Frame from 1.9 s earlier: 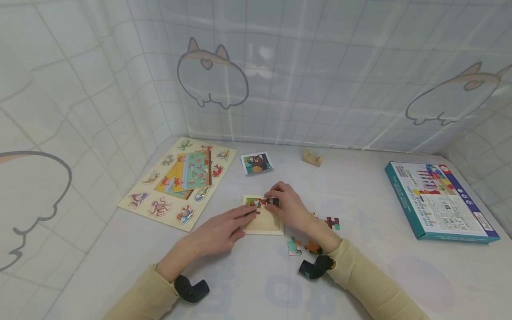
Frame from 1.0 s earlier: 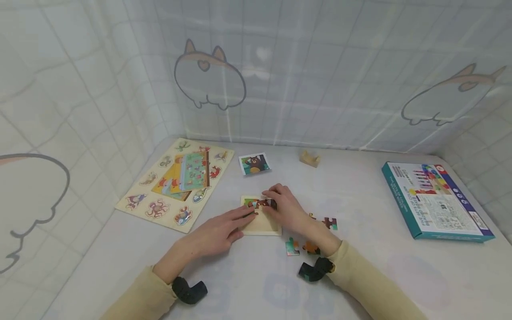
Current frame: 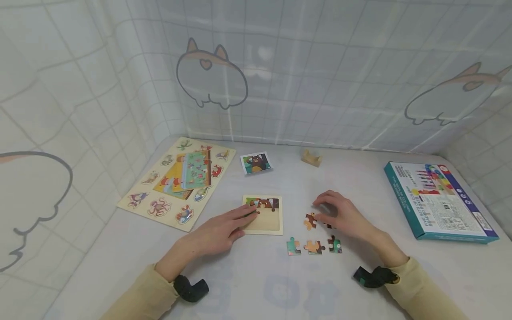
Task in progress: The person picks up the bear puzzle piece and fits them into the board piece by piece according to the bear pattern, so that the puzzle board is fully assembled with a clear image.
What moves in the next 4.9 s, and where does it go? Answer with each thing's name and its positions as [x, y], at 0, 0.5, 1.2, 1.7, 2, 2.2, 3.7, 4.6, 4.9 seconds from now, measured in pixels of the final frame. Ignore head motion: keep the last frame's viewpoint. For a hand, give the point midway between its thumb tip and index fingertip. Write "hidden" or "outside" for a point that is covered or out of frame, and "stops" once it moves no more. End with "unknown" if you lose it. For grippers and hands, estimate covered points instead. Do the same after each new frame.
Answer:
brown and orange center puzzle piece: [310, 221] [311, 220] [310, 218] [310, 218] [309, 216] [308, 215] [262, 210] stops
right hand: [308, 214] [309, 225] [308, 223] [308, 222] [309, 218] [306, 215] [260, 212] stops

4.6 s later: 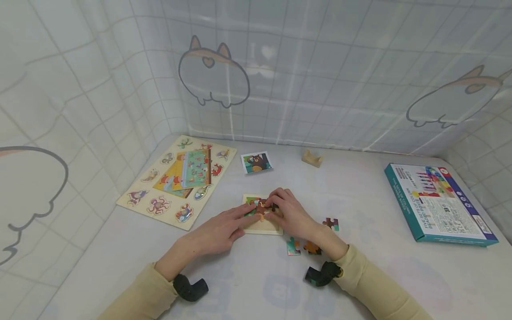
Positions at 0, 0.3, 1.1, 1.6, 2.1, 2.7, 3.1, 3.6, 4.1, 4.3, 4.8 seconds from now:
right hand: [258, 214] [259, 214] [259, 216] [259, 216] [259, 214] [263, 211] [285, 206] [321, 215] [329, 227] stops

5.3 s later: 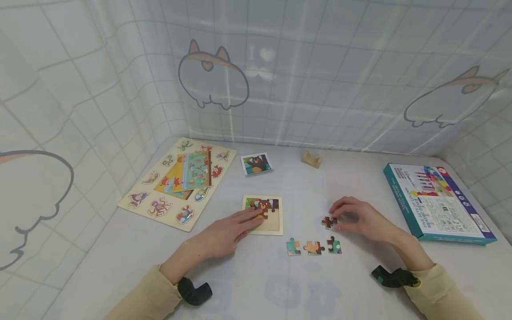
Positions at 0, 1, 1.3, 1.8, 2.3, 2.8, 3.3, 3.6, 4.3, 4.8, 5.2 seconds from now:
dark brown and teal edge puzzle piece: [330, 221] [277, 207] [274, 210] [273, 212] [273, 213] [273, 213] [274, 213] [274, 213] stops
left hand: [248, 229] [249, 227] [250, 227] [252, 226] [254, 227] [256, 226] [257, 226] [258, 226] [259, 228] [261, 223] [262, 223]
right hand: [328, 227] [274, 213] [271, 215] [269, 216] [269, 217] [268, 217] [269, 218] [269, 218] [274, 213] [289, 238] [289, 250]

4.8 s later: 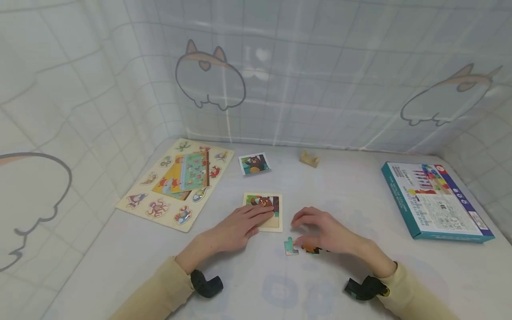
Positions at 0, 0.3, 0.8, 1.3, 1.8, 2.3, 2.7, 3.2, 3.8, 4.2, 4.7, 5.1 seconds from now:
turquoise corner puzzle piece: [292, 246] [292, 246] [292, 246] [292, 246] [291, 245] [291, 244] [290, 243] [291, 243] [290, 242] [266, 220] [256, 215] [255, 214]
left hand: [259, 223] [260, 223] [260, 223] [260, 223] [260, 224] [260, 223] [259, 224] [250, 224] [242, 221] stops
right hand: [287, 237] [287, 249] [286, 249] [285, 248] [288, 249] [288, 249] [288, 248] [287, 248] [287, 247] [263, 226] [252, 223] [251, 223]

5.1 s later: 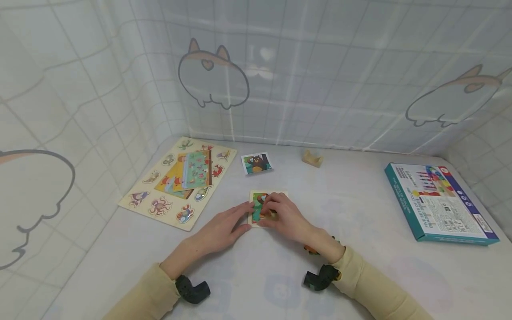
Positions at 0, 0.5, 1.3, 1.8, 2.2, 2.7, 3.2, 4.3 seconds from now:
right hand: [253, 223] [252, 222] [261, 215] [264, 212] [264, 212] [265, 212] [267, 214] [302, 228]

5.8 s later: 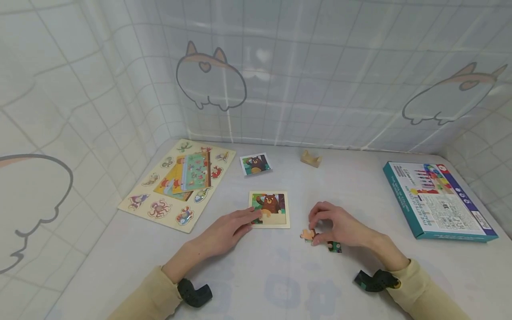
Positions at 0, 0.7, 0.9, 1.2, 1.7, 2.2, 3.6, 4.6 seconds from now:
orange and brown edge puzzle piece: [310, 235] [309, 234] [307, 232] [306, 230] [305, 227] [285, 223] [268, 218] [268, 216]
right hand: [306, 241] [305, 239] [304, 238] [303, 236] [301, 233] [282, 228] [264, 223] [264, 221]

